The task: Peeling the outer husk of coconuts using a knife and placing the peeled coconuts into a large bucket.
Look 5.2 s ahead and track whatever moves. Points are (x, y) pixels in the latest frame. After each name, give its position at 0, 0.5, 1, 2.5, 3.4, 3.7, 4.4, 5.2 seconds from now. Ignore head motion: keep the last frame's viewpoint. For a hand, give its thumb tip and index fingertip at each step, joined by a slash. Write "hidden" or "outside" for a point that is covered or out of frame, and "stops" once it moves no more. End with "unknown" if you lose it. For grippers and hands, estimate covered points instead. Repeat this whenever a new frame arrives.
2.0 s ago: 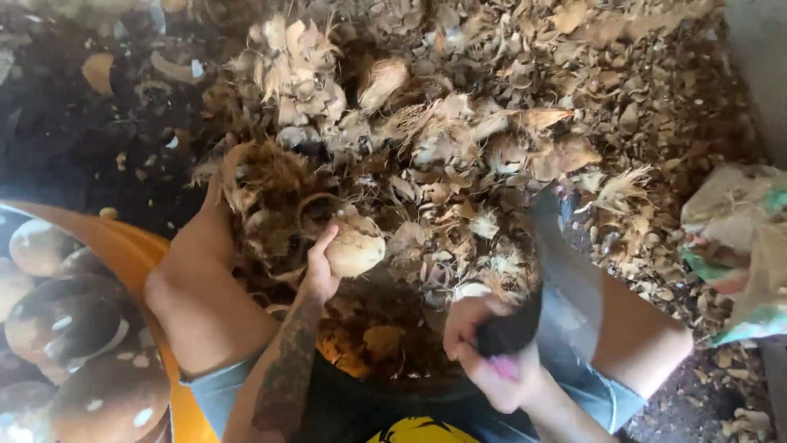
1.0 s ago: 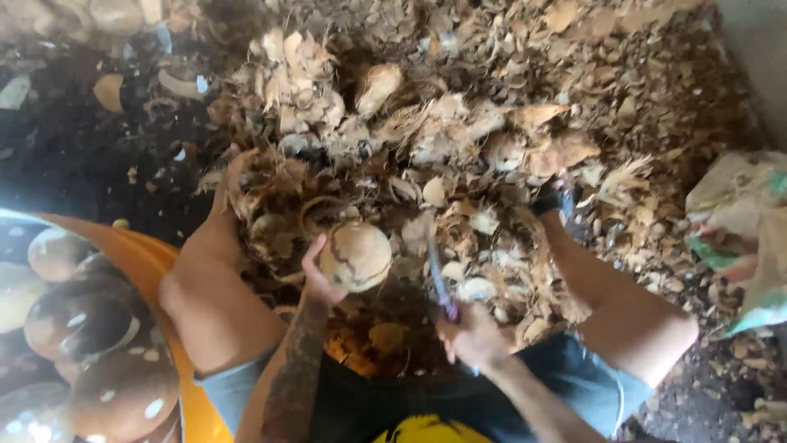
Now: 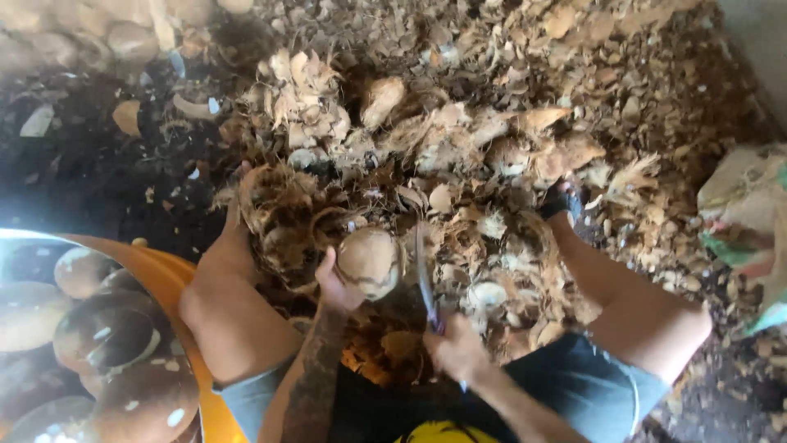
curved knife with pink handle: (428, 295) (437, 320) (412, 309) (523, 294) (443, 300) (563, 399) (411, 301) (460, 282)
left hand: (337, 244)/(375, 231) (353, 250)/(360, 236) (340, 232)/(369, 235) (346, 240)/(371, 230) (350, 262)/(381, 238) (351, 241)/(368, 235) (349, 240)/(363, 227) (330, 234)/(356, 233)
right hand: (427, 336)/(423, 334) (431, 345)/(436, 361) (419, 348)/(419, 345) (446, 337)/(466, 339) (442, 337)/(445, 340) (444, 343)/(454, 356) (424, 341)/(423, 334) (451, 323)/(455, 340)

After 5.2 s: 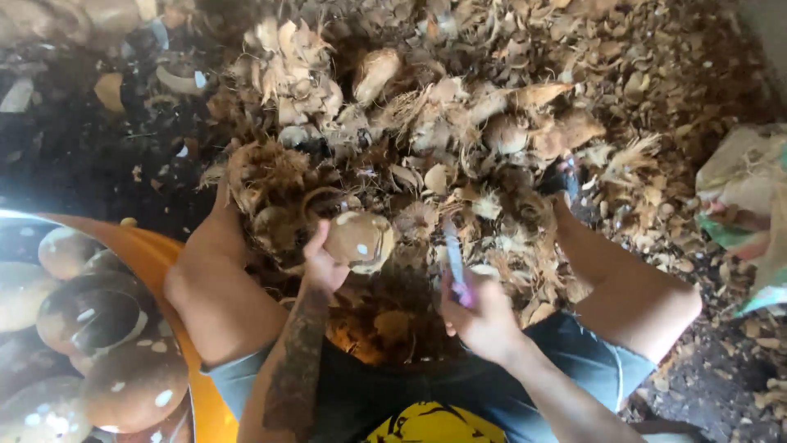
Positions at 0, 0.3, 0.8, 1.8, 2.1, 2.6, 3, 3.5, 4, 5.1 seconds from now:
brown coconut: (360, 241) (353, 241) (357, 251) (359, 236) (364, 237) (355, 244) (362, 242) (372, 222) (364, 245) (357, 243)
curved knife with pink handle: (455, 265) (415, 285) (394, 286) (514, 258) (453, 268) (401, 278) (566, 321) (421, 284) (411, 289) (417, 288)
left hand: (323, 216)/(350, 215) (324, 219)/(346, 219) (345, 215)/(360, 222) (339, 217)/(356, 219) (337, 217)/(362, 217) (347, 216)/(344, 231) (344, 217)/(365, 227) (343, 218)/(372, 216) (341, 228)/(363, 217) (338, 231)/(358, 215)
right hand: (445, 306)/(450, 323) (437, 324)/(432, 313) (439, 317)/(427, 302) (447, 307)/(456, 305) (425, 317)/(436, 324) (415, 305)/(418, 306) (413, 292)/(424, 296) (420, 357)/(420, 346) (420, 326)/(420, 323) (422, 328)/(426, 333)

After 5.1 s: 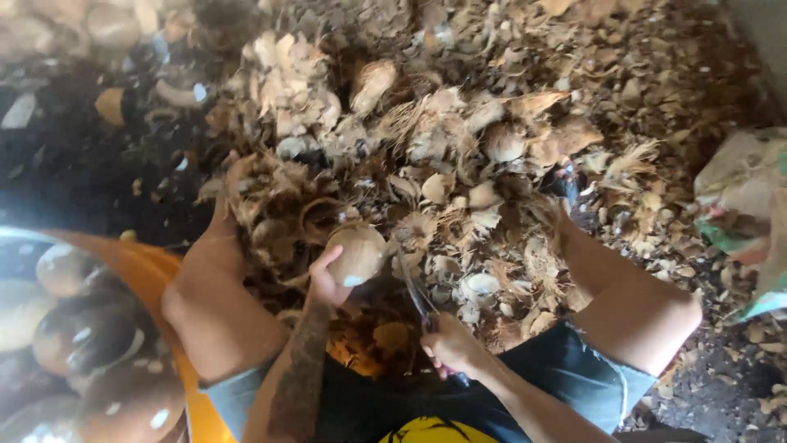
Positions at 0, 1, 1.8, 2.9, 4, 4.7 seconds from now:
curved knife with pink handle: (418, 299) (581, 389) (401, 290) (401, 307) (396, 282) (486, 275)
left hand: (338, 242)/(358, 226) (345, 227)/(362, 235) (349, 227)/(368, 234) (316, 225)/(350, 214) (346, 230)/(364, 232) (317, 231)/(364, 230)
right hand: (423, 340)/(427, 345) (436, 332)/(450, 341) (421, 328)/(418, 329) (393, 365)/(405, 363) (422, 333)/(419, 332) (436, 335)/(452, 339)

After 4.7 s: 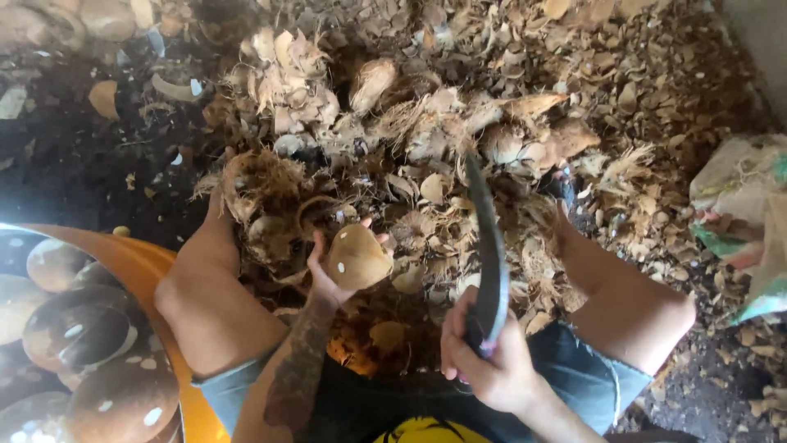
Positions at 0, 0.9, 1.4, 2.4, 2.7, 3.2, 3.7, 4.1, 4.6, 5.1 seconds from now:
brown coconut: (359, 256) (353, 248) (352, 246) (324, 222) (40, 292) outside outside outside outside outside
curved knife with pink handle: (491, 271) (404, 291) (460, 290) (415, 272) (305, 274) outside outside outside outside outside
left hand: (318, 229)/(364, 228) (335, 223)/(358, 228) (321, 231)/(347, 222) (277, 214)/(317, 198) outside/(17, 267) outside outside outside outside outside
right hand: (440, 331)/(457, 335) (429, 331)/(420, 320) (420, 327)/(430, 336) (409, 309)/(406, 307) (330, 351)/(333, 342) outside outside outside outside outside

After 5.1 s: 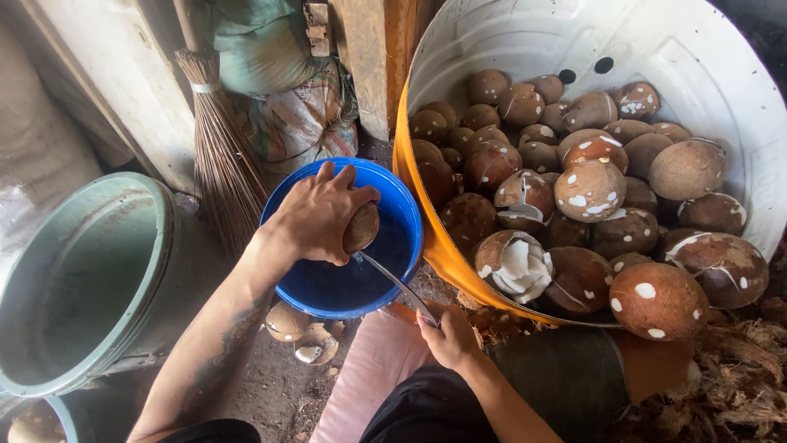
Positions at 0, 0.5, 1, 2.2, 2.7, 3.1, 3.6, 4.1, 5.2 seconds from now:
brown coconut: (354, 224) (359, 222) (359, 202) outside outside outside outside outside outside
curved knife with pink handle: (398, 284) (401, 282) (418, 270) outside outside outside outside outside outside
left hand: (346, 264)/(379, 199) (349, 262)/(382, 197) (362, 241)/(372, 176) outside outside outside outside outside outside
right hand: (420, 316)/(425, 327) (424, 312)/(428, 325) (424, 311)/(435, 337) outside outside outside outside outside outside

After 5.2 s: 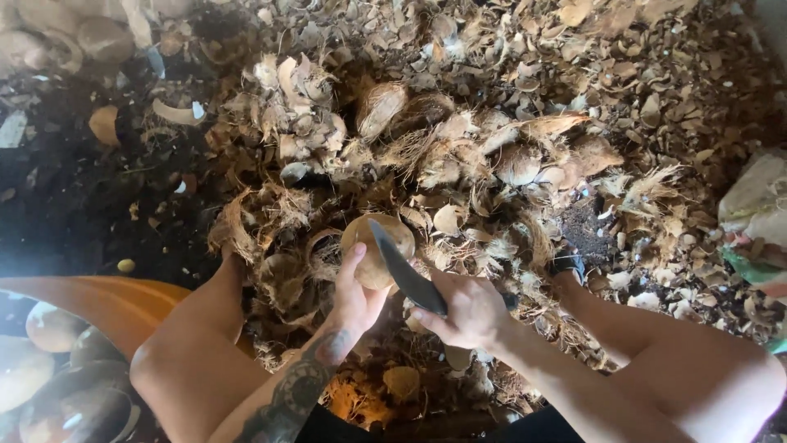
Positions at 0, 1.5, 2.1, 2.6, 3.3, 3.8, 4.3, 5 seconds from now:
brown coconut: (376, 250) (390, 250) (400, 250) (387, 247) (379, 246) (355, 235) (5, 309) (25, 325)
curved knife with pink handle: (416, 281) (425, 268) (431, 267) (448, 258) (442, 294) (434, 319) (434, 319) hidden
left hand: (363, 246)/(382, 232) (400, 275)/(388, 225) (407, 272)/(394, 223) (410, 267)/(378, 228) (403, 252)/(362, 219) (385, 236)/(351, 217) outside outside
right hand: (413, 305)/(431, 297) (422, 299)/(429, 246) (428, 286)/(438, 237) (445, 293)/(464, 255) (450, 305)/(464, 272) (387, 258)/(393, 218) (77, 338)/(6, 253) (60, 340)/(52, 268)

